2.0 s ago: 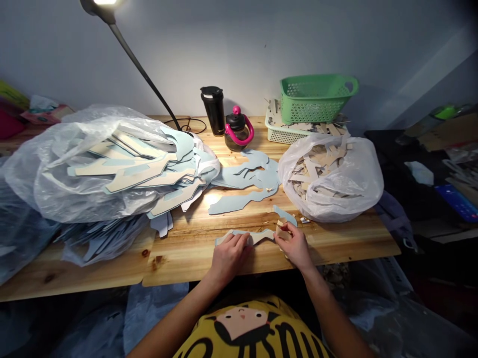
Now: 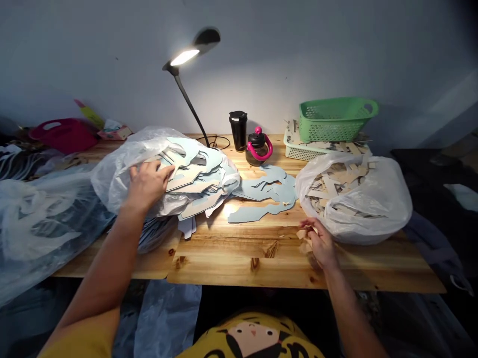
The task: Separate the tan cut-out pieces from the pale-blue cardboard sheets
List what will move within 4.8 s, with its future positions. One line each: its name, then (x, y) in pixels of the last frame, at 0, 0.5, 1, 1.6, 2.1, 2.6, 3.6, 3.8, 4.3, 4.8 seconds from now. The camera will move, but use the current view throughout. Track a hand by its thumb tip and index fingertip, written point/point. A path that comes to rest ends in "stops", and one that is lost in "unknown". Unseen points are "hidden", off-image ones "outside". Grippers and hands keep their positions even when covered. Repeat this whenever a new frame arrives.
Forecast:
tan cut-out strip: (158, 174) (165, 182) stops
pale-blue curved cardboard piece: (268, 209) (268, 209) (271, 216) (276, 253) stops
tan cut-out strip: hidden hidden (348, 182) (260, 219) (269, 230) (273, 232) (271, 237) (267, 239) (269, 245) (261, 254)
pale-blue curved cardboard piece: hidden (265, 195) (267, 202) (270, 215) stops
bunch of tan backing paper scraps: (305, 240) (324, 203) (348, 208) (284, 243) (271, 265) (273, 263) (275, 262) (277, 260) (308, 252) (299, 257)
left hand: (173, 172)/(173, 169) (232, 201)/(234, 193) (246, 232)/(253, 226) (260, 234)/(254, 234) (257, 240)/(256, 240) (257, 251)/(259, 245) (258, 247)/(256, 251) (254, 244)/(249, 250) (242, 245)/(240, 250) (228, 254)/(231, 250)
right hand: (311, 231)/(306, 223) (320, 195)/(318, 196) (343, 188)/(338, 186) (271, 240)/(268, 228) (260, 248)/(258, 254) (260, 250)/(259, 256) (265, 247)/(268, 255) (266, 246)/(269, 254) (308, 234)/(310, 241) (283, 253)/(287, 258)

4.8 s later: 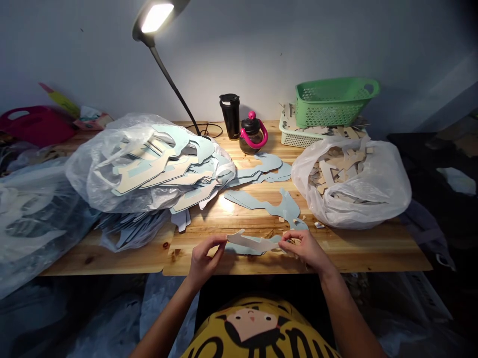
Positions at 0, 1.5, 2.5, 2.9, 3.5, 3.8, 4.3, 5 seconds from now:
bunch of tan backing paper scraps: (294, 245) (282, 240) (284, 237) (281, 240) (285, 238) (297, 237) (307, 239) (325, 240)
left hand: (223, 246)/(227, 241) (225, 251)/(222, 240) (226, 255)/(235, 244) (230, 254)/(241, 244) (250, 259)/(261, 248) (257, 253)/(261, 250) (258, 255)/(272, 242) (257, 251)/(275, 236)
right hand: (279, 241)/(283, 246) (269, 238)/(279, 240) (271, 238)/(279, 241) (271, 237)/(278, 240) (274, 237)/(281, 237) (285, 240)/(287, 235) (296, 238)/(297, 237) (326, 237)/(319, 237)

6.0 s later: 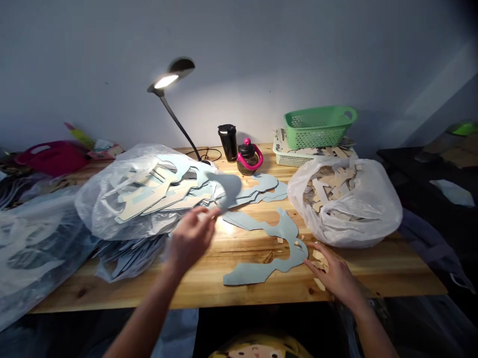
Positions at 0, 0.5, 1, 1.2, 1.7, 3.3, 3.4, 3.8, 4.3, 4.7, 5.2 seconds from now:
pale-blue curved cardboard piece: (218, 202) (165, 186) (171, 188) stops
tan cut-out strip: (205, 211) (151, 202) (156, 201) stops
tan cut-out strip: hidden (327, 190) (291, 196) (260, 231) (259, 230) (265, 249) (264, 254) (264, 266) (260, 274) stops
bunch of tan backing paper scraps: (320, 266) (326, 204) (305, 209) (269, 241) (267, 274) (310, 264) (311, 262) (287, 281) (278, 284) (274, 284) (271, 283)
left hand: (211, 223)/(219, 212) (184, 190)/(182, 180) (235, 223)/(236, 203) (253, 233)/(255, 225) (249, 238)/(251, 236) (235, 260)/(236, 261) (231, 264)/(232, 262) (232, 277)/(237, 273) (229, 285)/(224, 266) (229, 285)/(224, 266) (230, 285)/(232, 281)
right hand: (307, 259)/(308, 245) (323, 200)/(324, 199) (300, 206)/(295, 203) (275, 235)/(268, 231) (254, 257)/(251, 258) (306, 248)/(304, 250) (311, 241)/(308, 248) (273, 260)/(275, 262) (266, 266)/(275, 272) (261, 269)/(269, 272) (261, 270)/(268, 277)

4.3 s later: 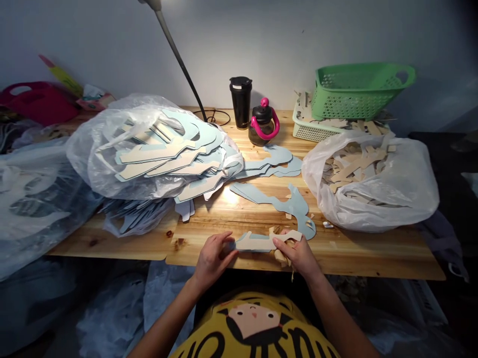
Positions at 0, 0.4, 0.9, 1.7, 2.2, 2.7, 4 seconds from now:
bunch of tan backing paper scraps: (284, 256) (279, 255) (276, 253) (273, 252) (284, 249) (300, 243) (296, 258)
left hand: (234, 251)/(231, 234) (234, 251)/(231, 235) (235, 251)/(237, 248) (258, 251)/(259, 246) (257, 250)/(260, 243) (263, 249)/(265, 240) (276, 239)/(276, 236)
right hand: (273, 239)/(280, 245) (267, 241)/(273, 244) (267, 241)/(273, 248) (270, 253)/(263, 247) (285, 247)/(283, 247) (299, 242)/(301, 241) (302, 256)/(287, 238)

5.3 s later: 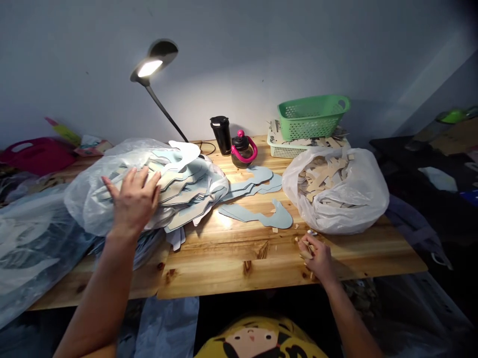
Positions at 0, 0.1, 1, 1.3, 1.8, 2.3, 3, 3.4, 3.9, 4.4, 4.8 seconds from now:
pale-blue curved cardboard piece: (260, 217) (260, 217) (260, 222) (264, 238) (274, 255) stops
tan cut-out strip: hidden hidden hidden hidden (320, 177) (268, 210) (265, 227) (265, 230) (263, 235) (262, 237) (261, 257)
left hand: (162, 189)/(160, 177) (171, 188)/(164, 179) (250, 234)/(252, 222) (254, 253)/(256, 239) (259, 266)/(263, 249) (266, 225)/(262, 217) (263, 249)/(260, 247) (258, 247)/(259, 248) (247, 236)/(244, 243) (232, 242)/(230, 245) (226, 256)/(230, 252)

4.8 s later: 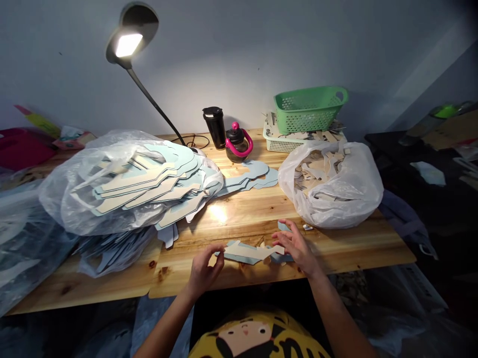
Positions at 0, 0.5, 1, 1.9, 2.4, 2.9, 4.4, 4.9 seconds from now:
tan cut-out strip: (256, 253) (260, 257) (260, 270) (257, 257) stops
left hand: (220, 252)/(224, 249) (222, 261)/(221, 248) (228, 264)/(229, 262) (227, 264)/(228, 255) (227, 264)/(227, 255) (227, 264)/(228, 255) (228, 265)/(233, 261) (234, 267)/(244, 259)
right hand: (280, 235)/(278, 224) (274, 246)/(268, 240) (277, 257)/(269, 250) (282, 250)/(273, 255) (275, 254)/(272, 254) stops

